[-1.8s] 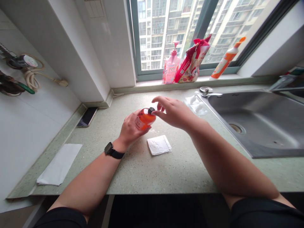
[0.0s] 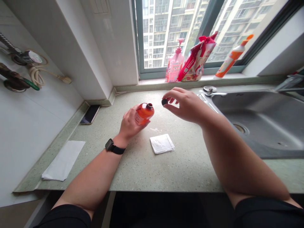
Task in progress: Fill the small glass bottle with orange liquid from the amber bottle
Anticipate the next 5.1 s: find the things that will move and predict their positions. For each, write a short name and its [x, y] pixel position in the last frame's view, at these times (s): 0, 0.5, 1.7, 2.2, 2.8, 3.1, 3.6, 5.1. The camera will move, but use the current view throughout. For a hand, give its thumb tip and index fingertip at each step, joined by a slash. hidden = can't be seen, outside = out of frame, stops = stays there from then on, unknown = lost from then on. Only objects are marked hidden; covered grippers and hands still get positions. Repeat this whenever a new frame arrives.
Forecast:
amber bottle: [144, 113] [133, 110] stops
small black cap: [165, 101] [180, 97] [174, 114] stops
clear square glass bottle: [205, 108] [205, 108] [205, 108] [200, 112] [199, 111] [191, 112] [173, 121] [160, 124]
white pump top with tube: hidden hidden hidden [206, 104] [202, 102] [196, 104] [178, 114] [166, 118]
left hand: [150, 122]/[141, 106] [139, 116]/[129, 104] [153, 127]/[153, 126] [158, 146]/[159, 140] [161, 154]/[161, 148] [156, 147]/[155, 149] [161, 136]/[158, 119] [156, 132]/[155, 116]
right hand: [164, 104]/[163, 104] [178, 100]/[177, 98] [175, 113]/[172, 109] [203, 104]/[206, 104] [199, 106]/[208, 109] [192, 106]/[201, 110] [173, 116]/[180, 118] [172, 123]/[170, 107]

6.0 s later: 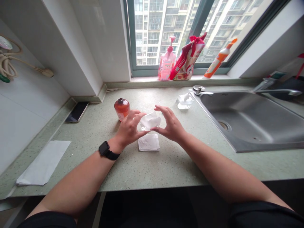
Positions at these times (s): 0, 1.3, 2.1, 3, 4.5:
white pump top with tube: [157, 117] [156, 118] [156, 116] [163, 111] [168, 110]
right hand: [150, 128]/[155, 106] [153, 125]/[156, 105] [153, 124]/[155, 116] [163, 114]/[163, 109] [167, 114]/[166, 108]

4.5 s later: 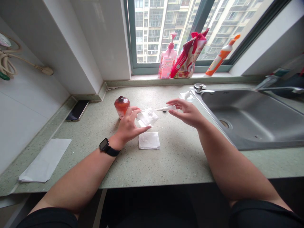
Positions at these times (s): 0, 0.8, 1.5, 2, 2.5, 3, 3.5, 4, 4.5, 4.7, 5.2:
amber bottle: [122, 107] [122, 107] [122, 107] [122, 107] [122, 107] [122, 107] [123, 107] [135, 112] [142, 116] stops
clear square glass bottle: [146, 118] [147, 119] [148, 119] [148, 119] [151, 119] [153, 115] [159, 107] stops
white pump top with tube: [168, 108] [179, 109] [176, 112] stops
left hand: [151, 127]/[143, 113] [150, 128]/[143, 114] [151, 129]/[144, 114] [150, 129]/[144, 114] [152, 130]/[146, 114] [150, 130]/[143, 107] [130, 113]/[117, 98] [141, 118]/[132, 102] [148, 126]/[141, 107] stops
right hand: [168, 112]/[166, 106] [179, 113]/[177, 110] [177, 115]/[176, 111] [171, 112]/[173, 106] [155, 129]/[150, 112] [156, 126]/[154, 109] [160, 117]/[164, 102] [161, 115]/[166, 100] [162, 114]/[166, 98] [163, 113]/[166, 98] [165, 113]/[164, 98]

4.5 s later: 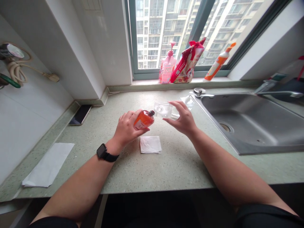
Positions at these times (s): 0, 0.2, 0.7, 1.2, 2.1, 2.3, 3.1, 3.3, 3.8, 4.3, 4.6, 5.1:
clear square glass bottle: [163, 110] [163, 111] [163, 112] [163, 111] [164, 109] [164, 109] [163, 108] [163, 108] [160, 105] [158, 102] [156, 101] [155, 101]
left hand: [149, 130]/[142, 111] [150, 130]/[143, 112] [149, 129]/[142, 112] [151, 130]/[143, 114] [153, 130]/[144, 114] [153, 130]/[144, 114] [152, 129]/[144, 114] [152, 129]/[143, 114] [150, 126]/[141, 112] [148, 124]/[139, 111] stops
right hand: [163, 118]/[167, 103] [164, 118]/[167, 103] [166, 118]/[165, 103] [168, 118]/[165, 103] [169, 115]/[170, 100] [169, 115]/[170, 99] [168, 115]/[166, 100] [169, 114]/[165, 99] [166, 111]/[160, 97] [165, 108]/[156, 95] [162, 106]/[154, 94] [163, 106]/[152, 93]

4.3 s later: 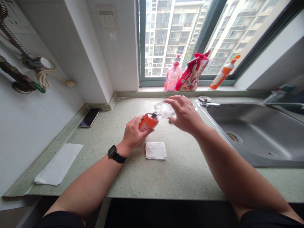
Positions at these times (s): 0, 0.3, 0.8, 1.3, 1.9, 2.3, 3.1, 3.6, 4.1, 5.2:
right hand: [171, 115]/[163, 103] [168, 113]/[160, 102] [169, 113]/[159, 101] [170, 114]/[160, 101] [170, 115]/[160, 102] [170, 115]/[159, 102] [170, 115]/[160, 103] [170, 115]/[160, 103] [170, 115]/[160, 103] [163, 119]/[160, 103]

